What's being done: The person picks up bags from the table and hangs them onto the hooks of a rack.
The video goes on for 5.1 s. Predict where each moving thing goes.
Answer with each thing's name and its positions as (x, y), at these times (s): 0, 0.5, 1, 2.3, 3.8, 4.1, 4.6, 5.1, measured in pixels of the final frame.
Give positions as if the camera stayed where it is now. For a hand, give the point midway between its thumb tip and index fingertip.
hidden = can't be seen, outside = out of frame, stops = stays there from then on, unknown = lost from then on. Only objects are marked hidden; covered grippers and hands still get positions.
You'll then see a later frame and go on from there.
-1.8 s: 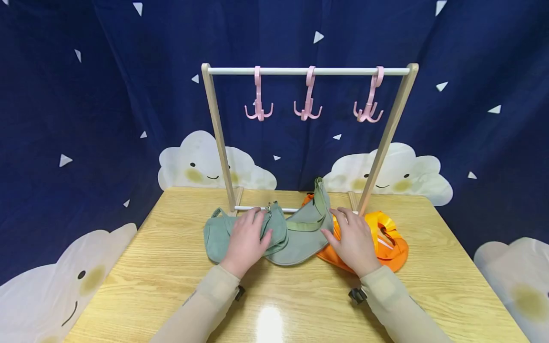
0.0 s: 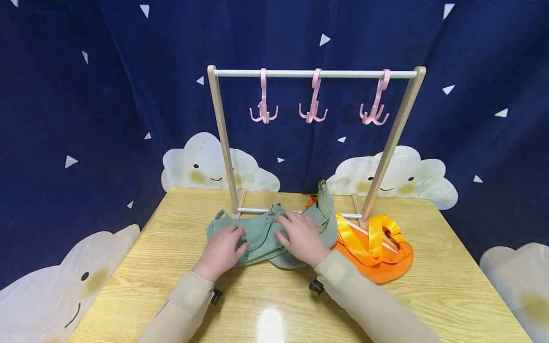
green shoulder bag: (251, 237) (251, 237) (252, 238) (254, 244) (251, 250) stops
left hand: (249, 241) (249, 250) (247, 244) (257, 230) (245, 213) (245, 206) (245, 195) (247, 184)
right hand: (276, 227) (274, 228) (271, 231) (260, 225) (266, 206) (266, 201) (268, 191) (271, 181)

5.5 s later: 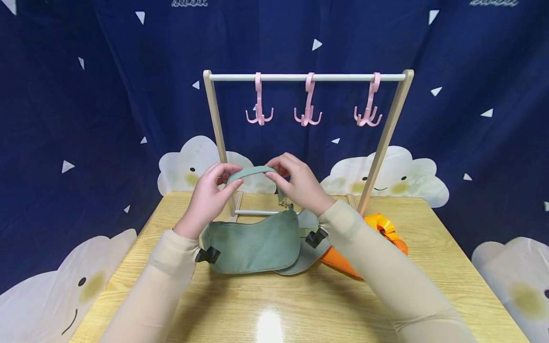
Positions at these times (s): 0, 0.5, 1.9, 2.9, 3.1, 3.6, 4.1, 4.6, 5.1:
green shoulder bag: (253, 246) (258, 245) (269, 215) (266, 208) stops
left hand: (244, 176) (244, 160) (247, 128) (250, 123) (251, 123) (252, 124) (253, 125) stops
right hand: (269, 173) (271, 159) (272, 124) (273, 115) (273, 115) (273, 114) (273, 115) stops

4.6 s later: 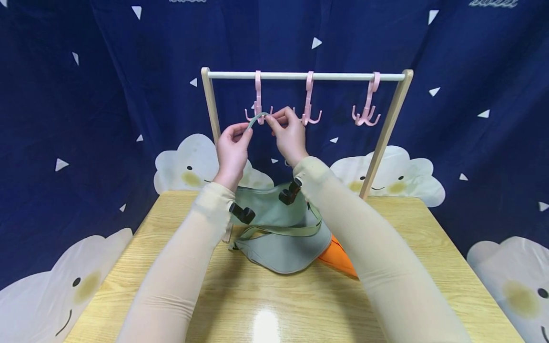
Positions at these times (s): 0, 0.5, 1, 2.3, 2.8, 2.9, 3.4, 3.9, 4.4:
left hand: (253, 127) (252, 127) (253, 127) (252, 128) (252, 131) (252, 132) (252, 136) (249, 142) (242, 153)
right hand: (272, 118) (271, 118) (271, 118) (270, 118) (271, 122) (270, 123) (270, 128) (275, 135) (283, 141)

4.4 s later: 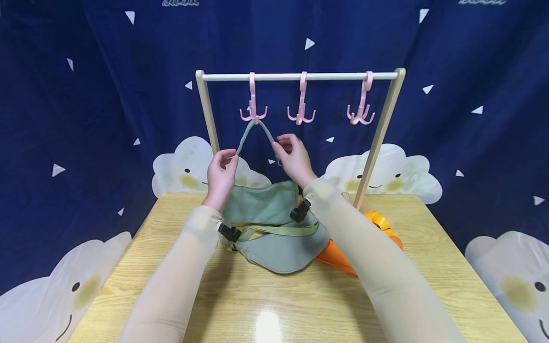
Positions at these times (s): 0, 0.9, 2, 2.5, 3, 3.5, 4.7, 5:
left hand: (239, 154) (237, 179) (263, 211) (272, 224) (276, 231) (278, 234) (283, 233) (286, 232)
right hand: (279, 142) (296, 169) (299, 206) (299, 222) (301, 230) (302, 233) (299, 235) (298, 234)

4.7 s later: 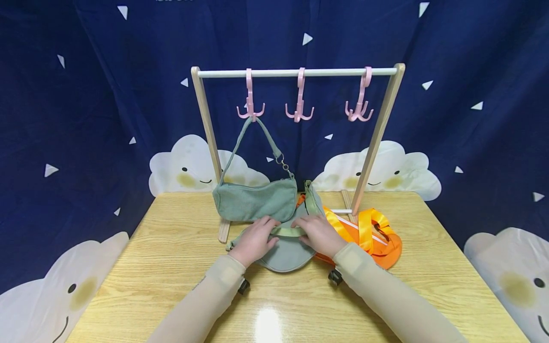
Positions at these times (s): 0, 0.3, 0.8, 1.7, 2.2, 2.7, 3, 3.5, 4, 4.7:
left hand: (281, 231) (284, 231) (284, 233) (284, 231) (281, 227) (278, 223) (277, 220) (274, 216) (273, 205) (273, 190)
right hand: (298, 234) (296, 233) (293, 232) (293, 227) (296, 223) (300, 217) (303, 214) (307, 209) (309, 198) (313, 181)

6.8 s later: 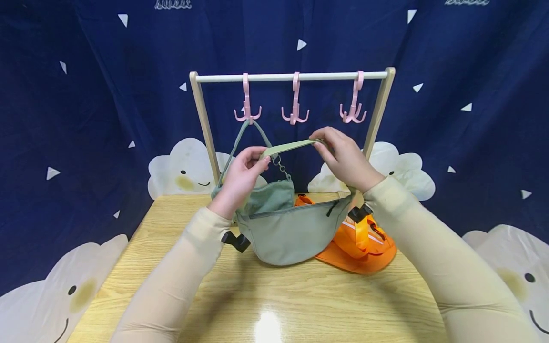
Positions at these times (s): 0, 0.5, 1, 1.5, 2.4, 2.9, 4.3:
gray waist bag with light green strap: (291, 233) (287, 225) (285, 219) (288, 216) (287, 210) stops
left hand: (271, 156) (269, 150) (269, 144) (272, 136) (273, 131) (273, 132) (272, 138)
right hand: (315, 143) (316, 140) (317, 132) (318, 121) (314, 116) (310, 116) (304, 122)

